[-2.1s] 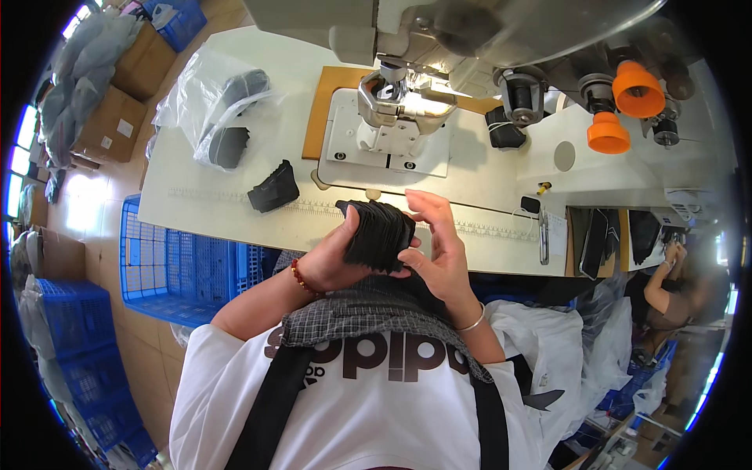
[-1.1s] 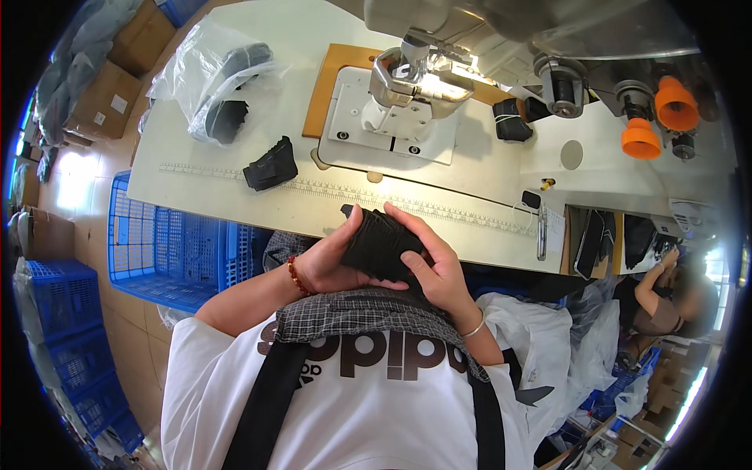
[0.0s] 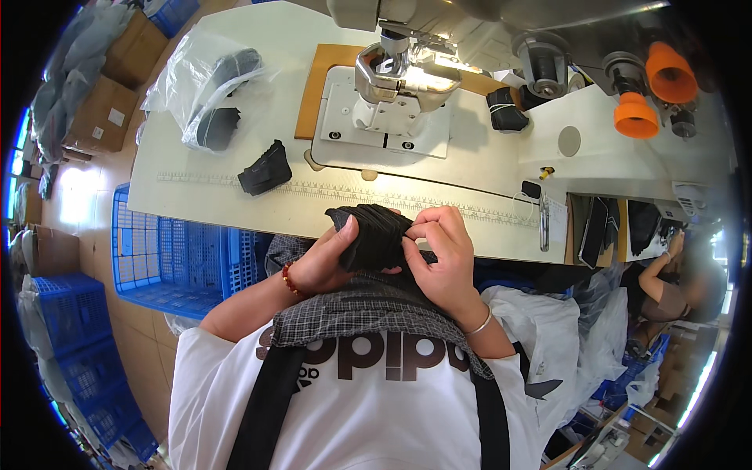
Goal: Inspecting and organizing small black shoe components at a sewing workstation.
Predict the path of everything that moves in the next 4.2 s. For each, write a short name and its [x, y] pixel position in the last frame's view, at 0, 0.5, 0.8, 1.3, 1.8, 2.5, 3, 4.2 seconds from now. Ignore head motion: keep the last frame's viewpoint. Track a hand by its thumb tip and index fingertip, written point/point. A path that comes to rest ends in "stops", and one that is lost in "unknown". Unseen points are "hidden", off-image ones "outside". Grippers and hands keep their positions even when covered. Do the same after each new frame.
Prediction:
left hand: [350, 211]/[394, 216] [358, 217]/[397, 217] [354, 212]/[396, 221] [341, 210]/[392, 214] [338, 208]/[393, 218] stops
right hand: [406, 241]/[415, 237] [406, 237]/[416, 235] [405, 234]/[408, 223] [397, 240]/[399, 226] [391, 247]/[401, 240] [383, 265]/[390, 217] [378, 274]/[383, 218] [384, 262]/[406, 238]

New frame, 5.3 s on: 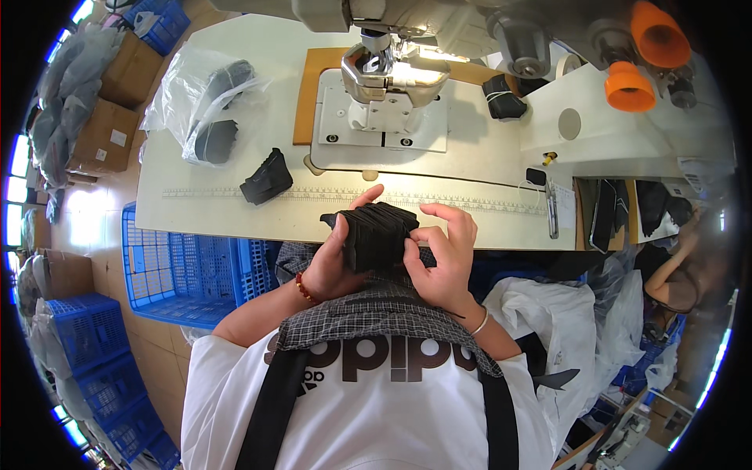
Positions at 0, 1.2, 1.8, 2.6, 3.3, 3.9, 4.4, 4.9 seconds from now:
stack of black shoe pieces: [377, 235] [383, 243] [373, 237] [347, 220] [354, 225] stops
left hand: [331, 209]/[385, 194] [349, 205]/[407, 217] [326, 201]/[397, 213] [298, 194]/[378, 191] [312, 188]/[381, 194] [307, 191]/[376, 194] [310, 191]/[382, 194] [316, 190]/[380, 194]
right hand: [411, 242]/[419, 241] [391, 251]/[396, 198] [391, 255]/[406, 191] [369, 239]/[381, 214] [391, 224]/[389, 207] [382, 231]/[386, 217] [377, 235]/[389, 217] [387, 231]/[389, 219]

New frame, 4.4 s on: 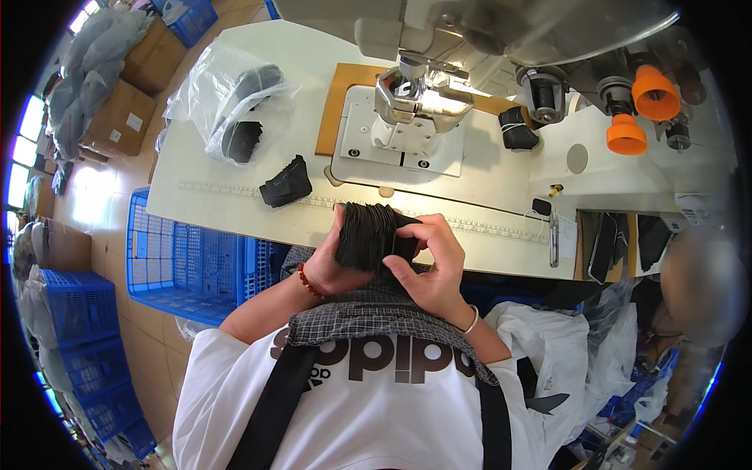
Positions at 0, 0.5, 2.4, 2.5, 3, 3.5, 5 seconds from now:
stack of black shoe pieces: [370, 236] [368, 237] [366, 238] [367, 238] [366, 238] [366, 239] [380, 222]
left hand: [328, 201]/[396, 211] [333, 200]/[394, 211] [334, 199]/[394, 210] [333, 197]/[395, 208] [334, 199]/[393, 211] [334, 200]/[390, 209] [397, 243]/[376, 181]
right hand: [389, 248]/[402, 233] [398, 245]/[401, 235] [387, 255]/[396, 238] [382, 256]/[395, 237] [395, 248]/[396, 234] [377, 267]/[393, 239] [374, 260]/[399, 219]

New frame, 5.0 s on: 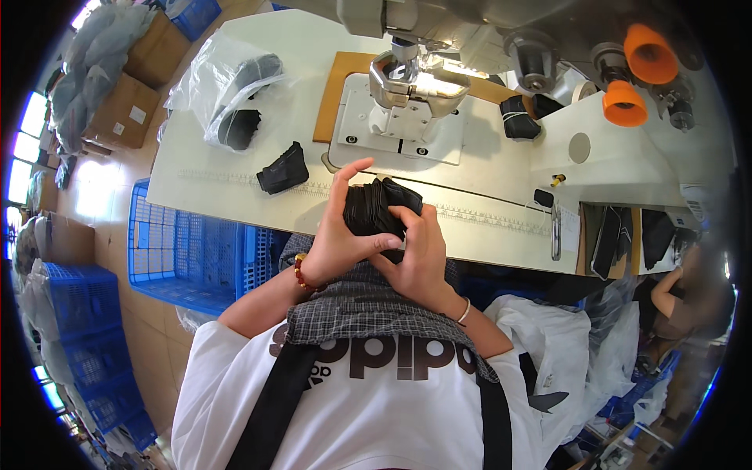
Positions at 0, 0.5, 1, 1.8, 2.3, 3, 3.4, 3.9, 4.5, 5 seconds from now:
left hand: [393, 231]/[372, 167] [385, 226]/[384, 185] stops
right hand: [370, 248]/[394, 206] [391, 235]/[402, 213] [392, 235]/[403, 216] [399, 227]/[403, 210] [393, 231]/[401, 208] [394, 231]/[402, 211] [399, 226]/[403, 206] [398, 222]/[401, 203] [387, 235]/[397, 211] [402, 223]/[402, 204]

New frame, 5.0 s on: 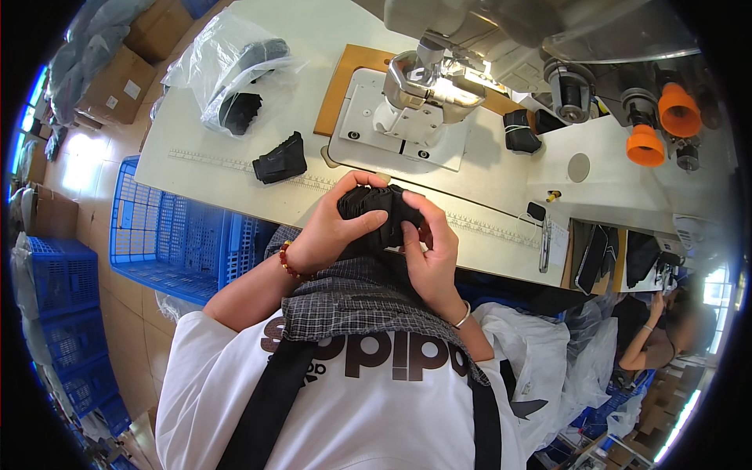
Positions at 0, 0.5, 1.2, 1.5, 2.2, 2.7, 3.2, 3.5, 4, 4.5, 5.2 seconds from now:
right hand: [399, 225]/[401, 206] [397, 227]/[399, 208] [383, 237]/[396, 212] [398, 229]/[398, 213] [394, 230]/[402, 209] [376, 239]/[398, 211] [386, 239]/[399, 215] [382, 242]/[399, 215] [387, 239]/[398, 215] [392, 235]/[398, 214] [396, 226]/[401, 210]

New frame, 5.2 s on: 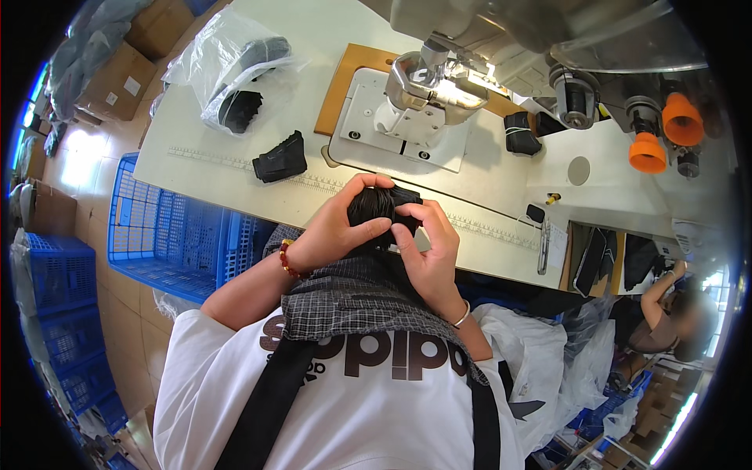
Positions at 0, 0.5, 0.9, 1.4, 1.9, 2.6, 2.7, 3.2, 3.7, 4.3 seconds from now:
right hand: [396, 226]/[401, 211] [407, 218]/[409, 205] [396, 228]/[401, 214] [404, 226]/[406, 213] [394, 229]/[402, 214] [384, 235]/[397, 217] [388, 234]/[400, 217] [401, 225]/[405, 212] [445, 212]/[450, 190] [374, 236]/[388, 214]

